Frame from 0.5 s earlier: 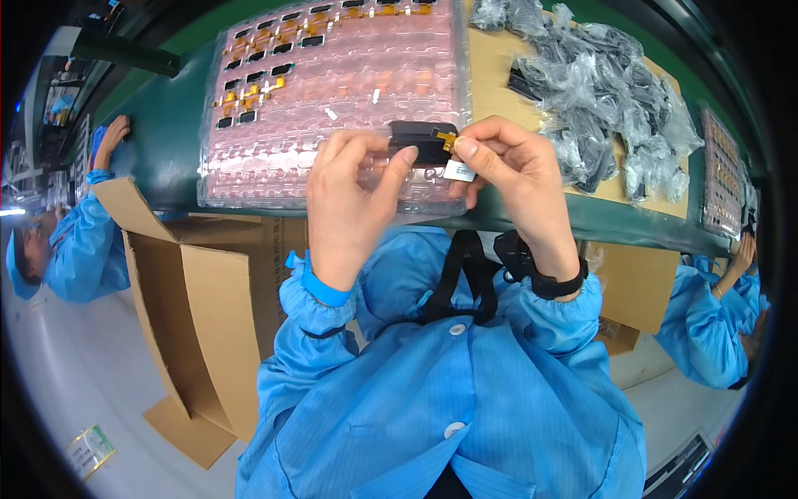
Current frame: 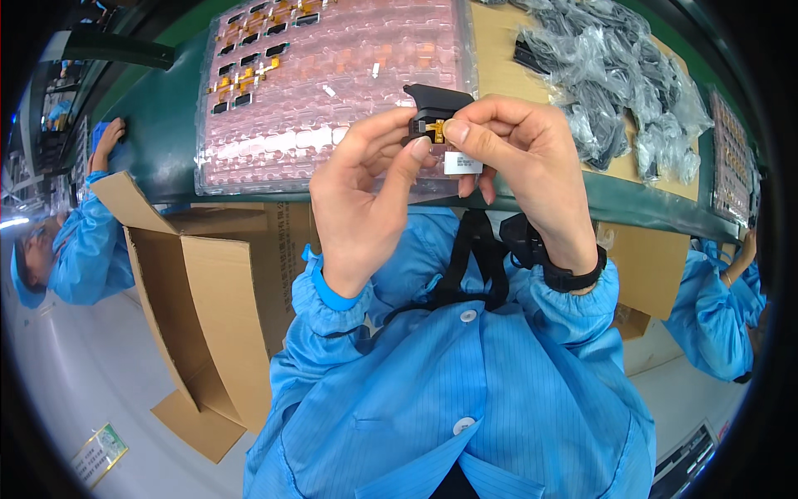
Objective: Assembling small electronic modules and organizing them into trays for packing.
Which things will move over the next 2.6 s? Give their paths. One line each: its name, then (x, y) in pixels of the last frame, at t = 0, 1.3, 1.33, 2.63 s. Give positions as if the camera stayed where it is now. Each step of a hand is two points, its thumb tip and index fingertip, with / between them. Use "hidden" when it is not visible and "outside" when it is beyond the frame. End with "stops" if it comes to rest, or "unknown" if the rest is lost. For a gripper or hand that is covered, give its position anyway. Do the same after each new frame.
black plastic housing: (438, 107) (430, 117) (429, 118) (387, 131)
orange flex cable module with white label: (445, 136) (432, 147) (431, 148) (381, 152)
left hand: (422, 146)/(410, 111) (395, 156)/(389, 137) (395, 156)/(388, 139) (348, 128)/(338, 125)
right hand: (455, 128)/(447, 136) (419, 149)/(417, 126) (418, 150)/(416, 127) (418, 125)/(408, 149)

